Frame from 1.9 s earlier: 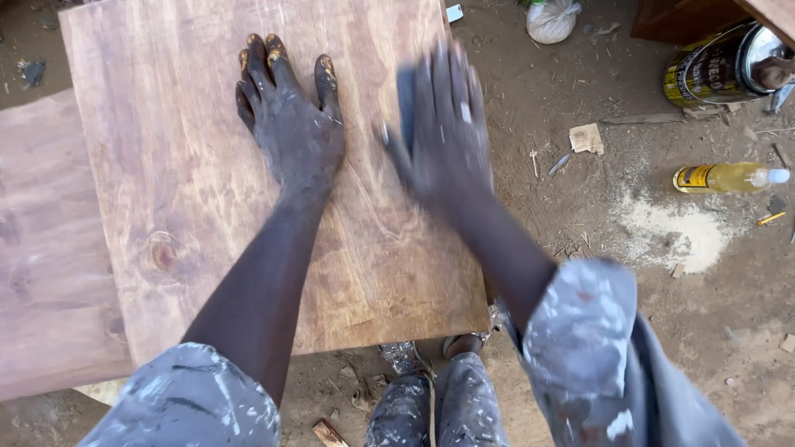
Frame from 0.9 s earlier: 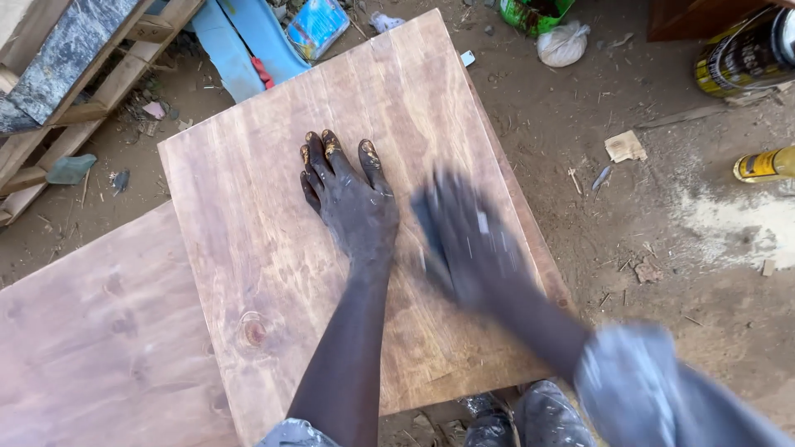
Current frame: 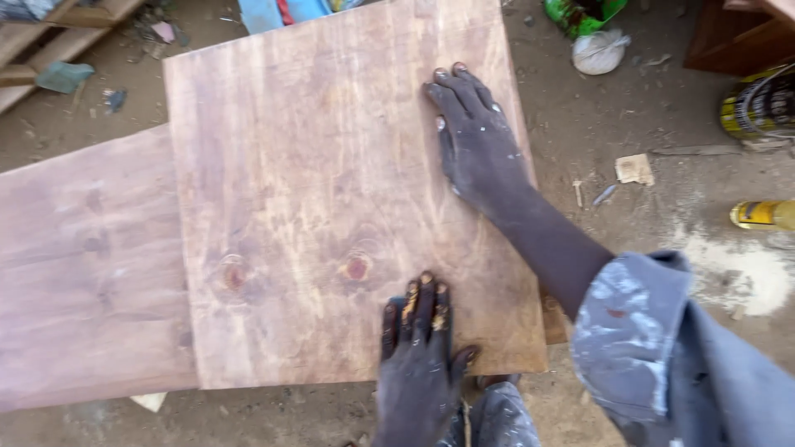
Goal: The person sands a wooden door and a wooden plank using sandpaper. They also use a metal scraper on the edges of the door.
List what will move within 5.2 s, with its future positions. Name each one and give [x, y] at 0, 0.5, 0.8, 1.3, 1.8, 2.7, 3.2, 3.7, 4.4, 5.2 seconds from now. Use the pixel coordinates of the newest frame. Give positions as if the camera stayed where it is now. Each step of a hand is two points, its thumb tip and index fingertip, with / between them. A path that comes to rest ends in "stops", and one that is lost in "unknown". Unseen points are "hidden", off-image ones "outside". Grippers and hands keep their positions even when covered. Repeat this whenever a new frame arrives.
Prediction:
dark grey sandpaper piece: [410, 325] [426, 329] [418, 161] [418, 154] [403, 249] [439, 326] [430, 335] [444, 345] [440, 258] [443, 199]
left hand: [476, 344]/[444, 288] [486, 351]/[464, 294] [454, 167]/[433, 116] [463, 160]/[437, 108] [424, 270]/[430, 250] [471, 354]/[427, 337] [459, 337]/[400, 300] [490, 359]/[471, 307] [498, 280]/[475, 226] unknown
right hand: [442, 116]/[425, 86] [452, 85]/[441, 65] [464, 82]/[441, 64] [455, 86]/[435, 86] [434, 118]/[429, 105] [483, 272]/[462, 238] [485, 277]/[464, 246] [517, 288]/[494, 246] [543, 275]/[552, 221] [542, 279]/[536, 230]

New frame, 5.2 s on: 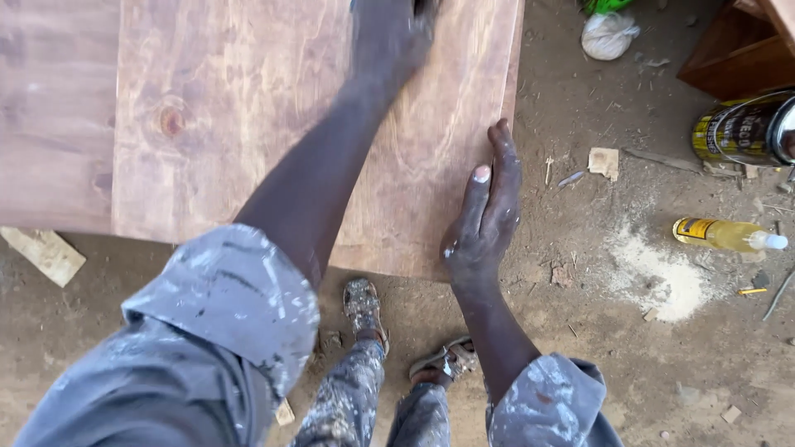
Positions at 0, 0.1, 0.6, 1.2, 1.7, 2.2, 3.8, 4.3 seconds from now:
dark grey sandpaper piece: [417, 88] [420, 79] [468, 59] [447, 131] [457, 60] [473, 38] hidden outside
right hand: [489, 173]/[498, 132] [500, 176]/[514, 132] [503, 176]/[520, 133] [501, 168]/[528, 122] [461, 159]/[506, 111] [453, 160]/[507, 115] [440, 201]/[440, 157] [439, 128]/[433, 80]

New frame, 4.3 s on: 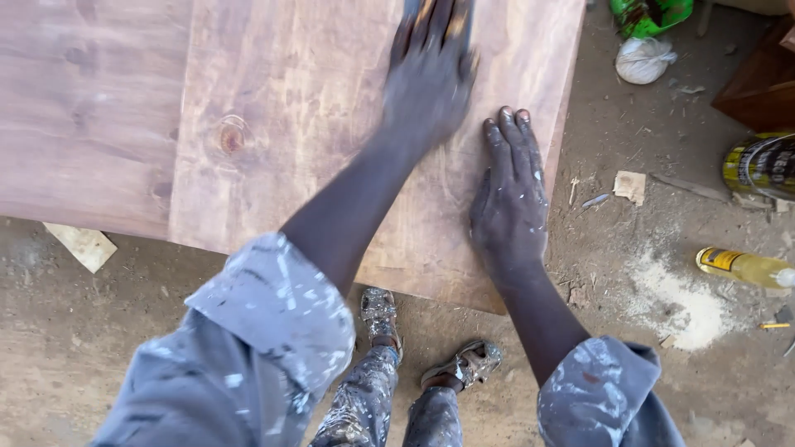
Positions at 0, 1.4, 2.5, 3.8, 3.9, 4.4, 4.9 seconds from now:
dark grey sandpaper piece: [435, 19] [381, 44] outside [481, 3] outside outside outside
left hand: [467, 72]/[459, 22] [409, 83]/[411, 22] [472, 32]/outside [503, 45]/outside outside outside unknown
right hand: [487, 167]/[485, 120] [437, 168]/[497, 111] [436, 168]/[494, 112] [437, 165]/[492, 110] [439, 163]/[493, 111] [446, 164]/[491, 112] [446, 165]/[483, 115]

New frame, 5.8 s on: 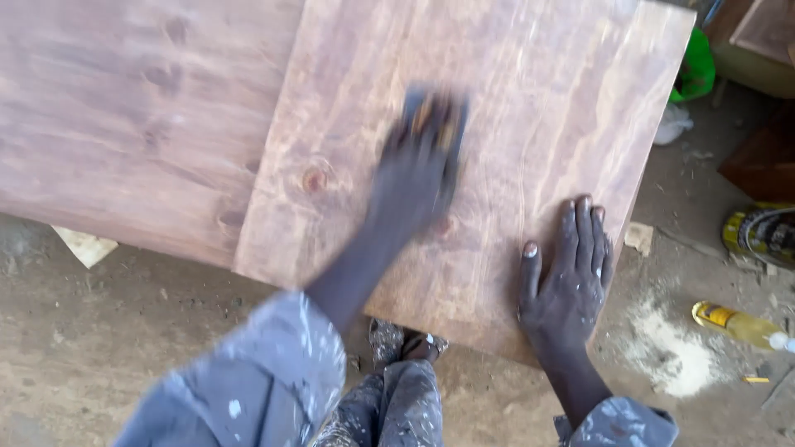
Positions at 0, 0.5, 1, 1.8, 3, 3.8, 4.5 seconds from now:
dark grey sandpaper piece: [435, 120] [393, 285] [334, 265] outside [268, 138] outside [324, 174]
left hand: [465, 166]/[467, 116] [435, 350]/[423, 279] [365, 298]/[359, 247] [434, 63]/outside [297, 159]/[304, 108] outside [348, 201]/[360, 148]
right hand: [538, 251]/[579, 208] [523, 256]/[571, 216] [420, 146]/[447, 102] [436, 73]/[470, 29] [425, 24]/outside [431, 15]/outside [446, 10]/outside

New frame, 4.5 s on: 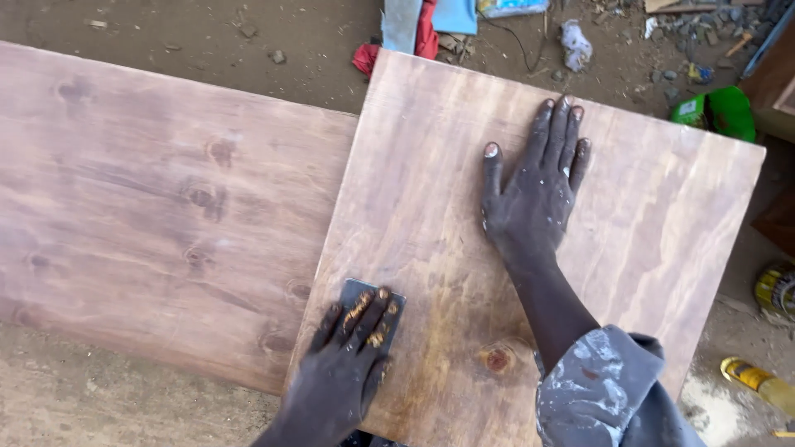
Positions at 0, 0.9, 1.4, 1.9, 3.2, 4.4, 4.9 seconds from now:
dark grey sandpaper piece: [370, 310] [461, 175] [503, 87] [456, 178] [304, 383] [359, 136] [358, 319]
left hand: [395, 337]/[407, 283] [484, 208]/[498, 157] [516, 140]/[532, 84] [477, 200]/[487, 149] [333, 414]/[334, 362] [391, 175]/[385, 131] [332, 312]/[342, 270]
right hand: [497, 147]/[551, 103] [548, 144]/[575, 103] [551, 146]/[568, 107] [564, 150]/[589, 108] [422, 200]/[469, 160] [440, 214]/[461, 171] [454, 227]/[448, 187]

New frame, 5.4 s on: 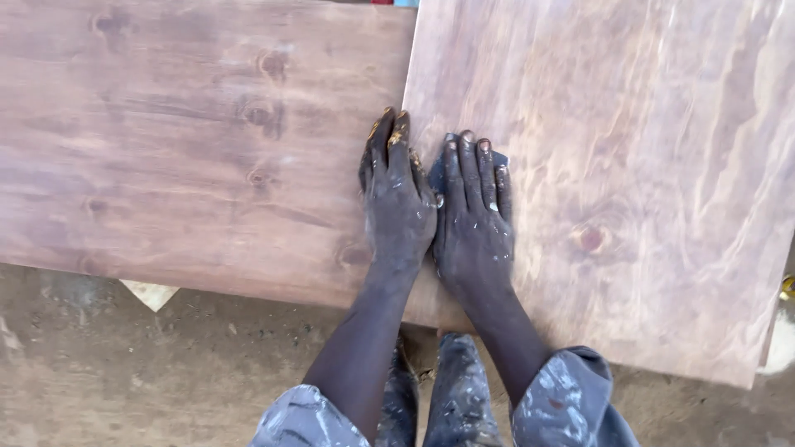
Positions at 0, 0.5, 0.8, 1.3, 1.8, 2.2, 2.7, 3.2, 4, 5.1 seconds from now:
dark grey sandpaper piece: [475, 178] [485, 189] [478, 284] [489, 207] [571, 41] [568, 59] [578, 152] [630, 230] outside outside
left hand: [411, 161]/[399, 115] [403, 159]/[394, 110] [399, 147]/[390, 107] [405, 153]/[392, 111] [406, 151]/[394, 108] [402, 147]/[391, 105] [406, 148]/[392, 102] [411, 150]/[396, 107] [410, 147]/[399, 108] [416, 150]/[399, 109]
right hand: [439, 191]/[449, 139] [459, 207]/[476, 158] [451, 288]/[463, 241] [454, 229]/[473, 177] [525, 71]/[554, 9] [523, 88]/[548, 26] [541, 174]/[564, 116] [583, 254]/[607, 197] [555, 22]/outside [610, 16]/outside

